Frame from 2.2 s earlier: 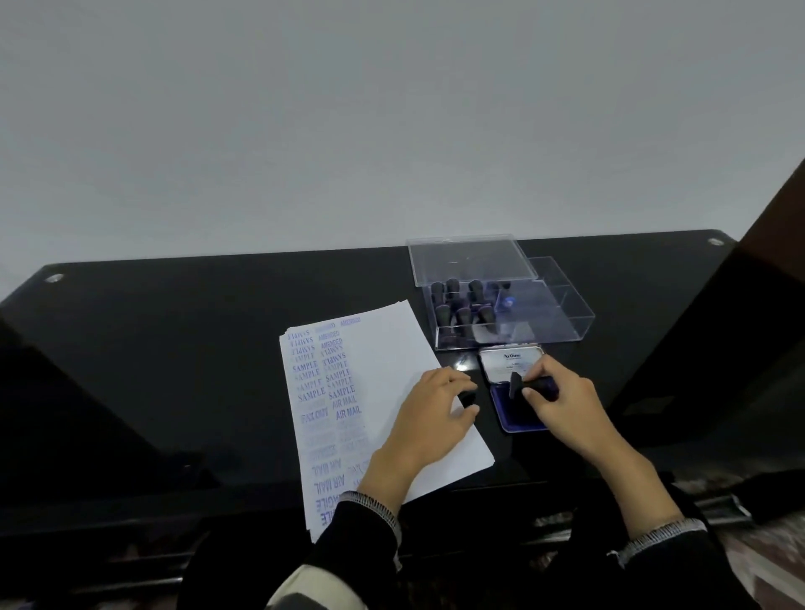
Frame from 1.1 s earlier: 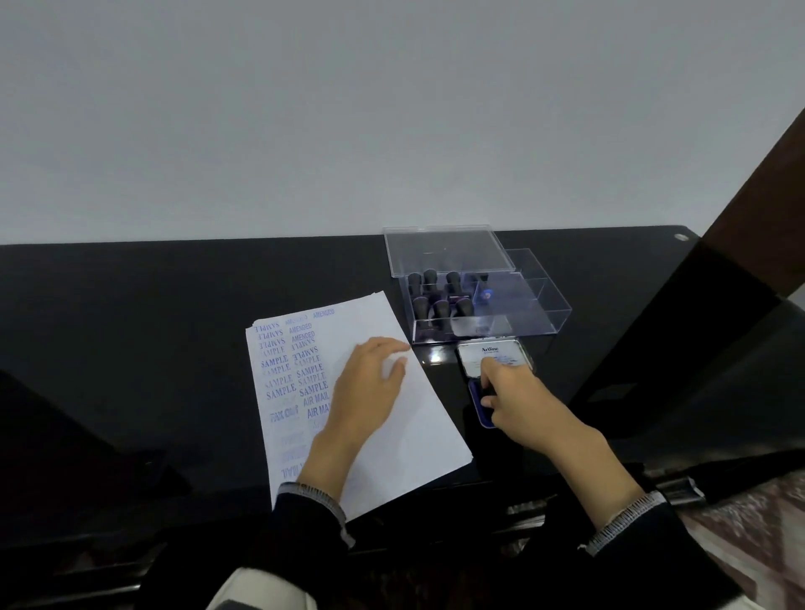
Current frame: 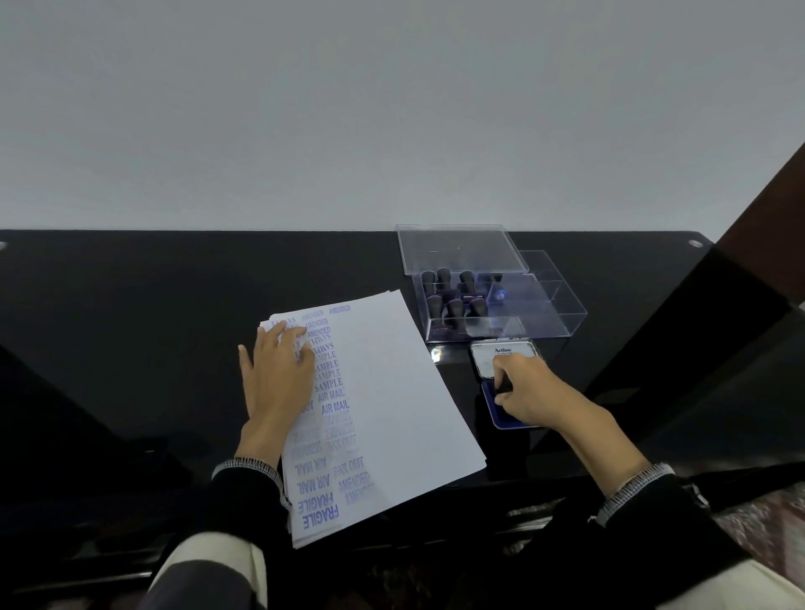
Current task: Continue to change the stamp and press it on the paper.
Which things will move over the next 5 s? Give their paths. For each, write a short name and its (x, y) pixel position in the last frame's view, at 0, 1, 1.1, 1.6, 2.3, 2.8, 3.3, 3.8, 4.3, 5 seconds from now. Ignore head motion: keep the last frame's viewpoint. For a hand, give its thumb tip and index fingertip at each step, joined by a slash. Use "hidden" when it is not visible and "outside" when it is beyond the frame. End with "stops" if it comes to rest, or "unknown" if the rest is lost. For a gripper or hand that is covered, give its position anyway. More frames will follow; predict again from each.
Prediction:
black rubber stamp with dark blue cap: (503, 386) (514, 385) (514, 384) (503, 390) (509, 388) (378, 312) (354, 292) (342, 301) stops
left hand: (303, 343)/(300, 325) (304, 345)/(301, 330) (305, 345)/(302, 330) (306, 344)/(301, 328) (308, 342)/(304, 330) (322, 340)/(308, 318) stops
right hand: (505, 395)/(501, 390) (510, 391)/(508, 387) (510, 390)/(507, 386) (514, 397)/(506, 390) (515, 397)/(508, 389) (366, 313)/(370, 311) (345, 295)/(356, 296) (334, 302)/(345, 300) stops

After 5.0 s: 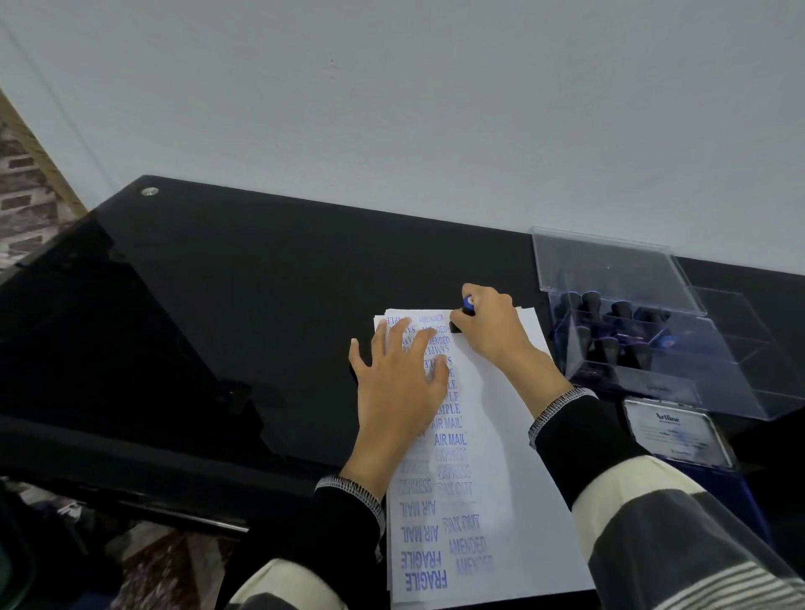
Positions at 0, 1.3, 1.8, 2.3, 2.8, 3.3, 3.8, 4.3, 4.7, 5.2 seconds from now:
black rubber stamp with dark blue cap: (464, 316) (463, 316) (463, 314) (463, 316) (463, 314) (464, 314) (464, 314) (464, 314) (500, 298) (545, 304)
left hand: (442, 352)/(427, 322) (422, 344)/(373, 310) (421, 343)/(373, 311) (415, 342)/(388, 313) (415, 341)/(385, 309) (417, 341)/(385, 309) (417, 342)/(385, 310) (417, 343)/(387, 310) (417, 345)/(386, 310) (418, 348)/(410, 322)
right hand: (455, 309)/(469, 315) (456, 307)/(467, 315) (456, 307)/(469, 315) (455, 308)/(465, 317) (456, 307)/(468, 315) (456, 308)/(469, 316) (455, 308)/(466, 316) (457, 308)/(470, 315) (493, 294)/(498, 301) (534, 297)/(540, 306)

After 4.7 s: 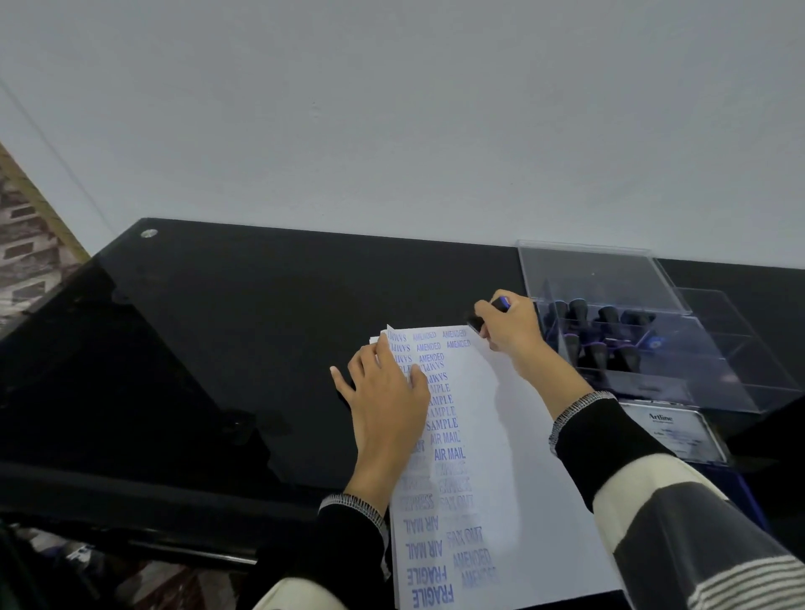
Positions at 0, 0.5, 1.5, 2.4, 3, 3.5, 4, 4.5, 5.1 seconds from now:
black rubber stamp with dark blue cap: (489, 312) (537, 316) (762, 325) (666, 328) (676, 331) (684, 334) stops
black rubber stamp with bright blue cap: (650, 335) (650, 335) (650, 335) (650, 335) (736, 303) (710, 482) (690, 487) (677, 479) (675, 484)
left hand: (412, 363)/(380, 331) (413, 366)/(404, 341) (582, 377)/(575, 340) (575, 373)/(569, 339) (578, 377)/(558, 346) (588, 416)/(588, 418) (449, 393)/(459, 385) (398, 394)/(396, 376) (399, 395)/(391, 375)
right hand: (482, 309)/(486, 315) (520, 309)/(526, 318) (742, 326)/(745, 311) (644, 313)/(675, 301) (709, 304)/(714, 307) (712, 483)/(701, 478) (705, 501)/(692, 488) (684, 483)/(683, 481) (687, 486)/(679, 479)

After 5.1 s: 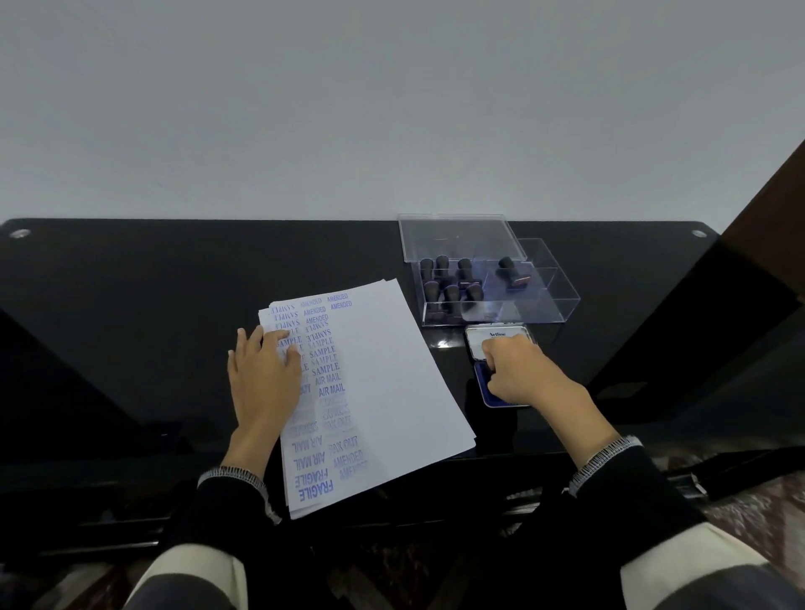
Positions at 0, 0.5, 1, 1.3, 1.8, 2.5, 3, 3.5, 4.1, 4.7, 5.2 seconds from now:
black rubber stamp with bright blue cap: (491, 370) (490, 366) (529, 350) (526, 357) (513, 359) (512, 360) (513, 360) (486, 342) (375, 309) (347, 290) (343, 295)
right hand: (502, 372)/(496, 368) (496, 375)/(497, 369) (511, 345)/(522, 353) (513, 350)/(527, 361) (510, 354)/(517, 354) (511, 357)/(517, 360) (512, 356)/(518, 360) (480, 335)/(492, 330) (372, 313)/(376, 315) (347, 290)/(351, 292) (341, 297)/(348, 298)

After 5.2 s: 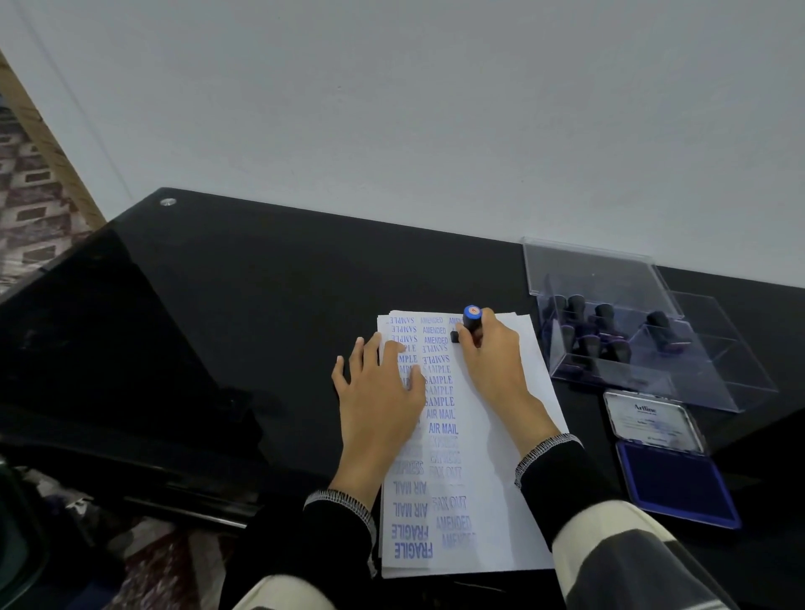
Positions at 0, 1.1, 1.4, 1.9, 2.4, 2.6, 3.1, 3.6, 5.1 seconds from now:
black rubber stamp with bright blue cap: (468, 325) (513, 317) (515, 325) (693, 429) (789, 512) (772, 505) (726, 490) (728, 498) (588, 398)
left hand: (414, 364)/(399, 342) (415, 365)/(400, 344) (416, 365)/(404, 346) (435, 381)/(440, 383) (673, 520)/(634, 430) (665, 510)/(630, 430) (652, 489)/(627, 427) (488, 371)/(496, 367) (420, 375)/(407, 353)
right hand: (460, 324)/(468, 327) (504, 309)/(505, 318) (506, 320)/(508, 321) (676, 413)/(669, 424) (765, 486)/(766, 511) (748, 482)/(755, 501) (704, 482)/(724, 493) (706, 486)/(726, 501) (576, 385)/(579, 402)

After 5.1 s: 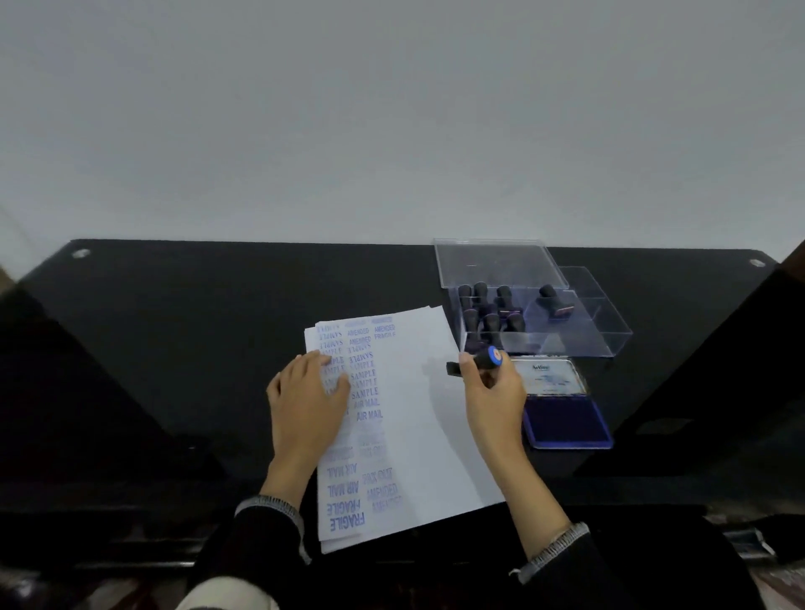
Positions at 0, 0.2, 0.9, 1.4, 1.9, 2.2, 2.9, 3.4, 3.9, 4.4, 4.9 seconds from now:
black rubber stamp with bright blue cap: (477, 362) (435, 338) (387, 328) (384, 330) (384, 329) (385, 329) (432, 317) (404, 316) (508, 348) (642, 389) (622, 397)
left hand: (343, 372)/(330, 356) (342, 370)/(330, 353) (340, 369)/(325, 355) (340, 369)/(325, 356) (340, 369)/(324, 354) (340, 369)/(325, 356) (339, 369)/(326, 354) (340, 370)/(332, 357) (343, 370)/(347, 378) (502, 403)/(508, 391) (536, 433)/(521, 374)
right hand: (467, 354)/(469, 367) (426, 331)/(429, 340) (380, 324)/(385, 325) (375, 328)/(385, 329) (375, 329)/(383, 326) (375, 330)/(382, 325) (424, 310)/(424, 314) (395, 311)/(400, 322) (491, 341)/(494, 350) (630, 378)/(630, 388) (614, 386)/(614, 412)

